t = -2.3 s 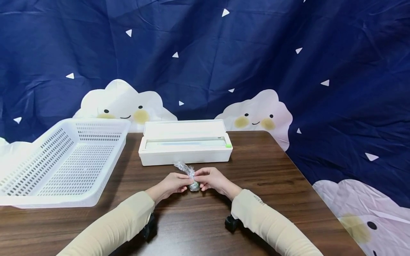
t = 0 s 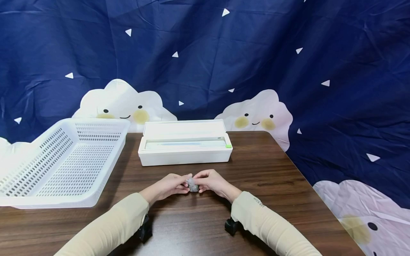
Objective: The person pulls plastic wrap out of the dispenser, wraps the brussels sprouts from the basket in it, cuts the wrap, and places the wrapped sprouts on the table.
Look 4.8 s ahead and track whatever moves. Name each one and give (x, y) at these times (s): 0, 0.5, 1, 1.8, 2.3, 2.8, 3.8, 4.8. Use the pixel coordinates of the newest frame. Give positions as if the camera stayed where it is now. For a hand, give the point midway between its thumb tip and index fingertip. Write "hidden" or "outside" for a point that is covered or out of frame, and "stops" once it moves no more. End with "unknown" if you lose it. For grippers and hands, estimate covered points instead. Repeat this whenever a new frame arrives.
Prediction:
left hand: (195, 181) (195, 186) (194, 190) (193, 190) (193, 190) (194, 190) (193, 184) (191, 183)

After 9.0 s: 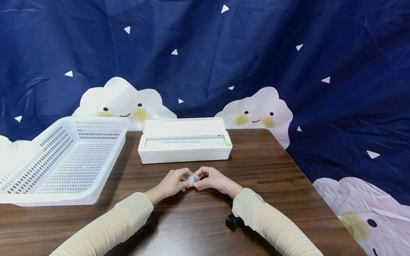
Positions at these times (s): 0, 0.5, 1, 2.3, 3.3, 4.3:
left hand: (198, 181) (198, 178) (195, 174) (192, 174) (193, 178) (191, 179)

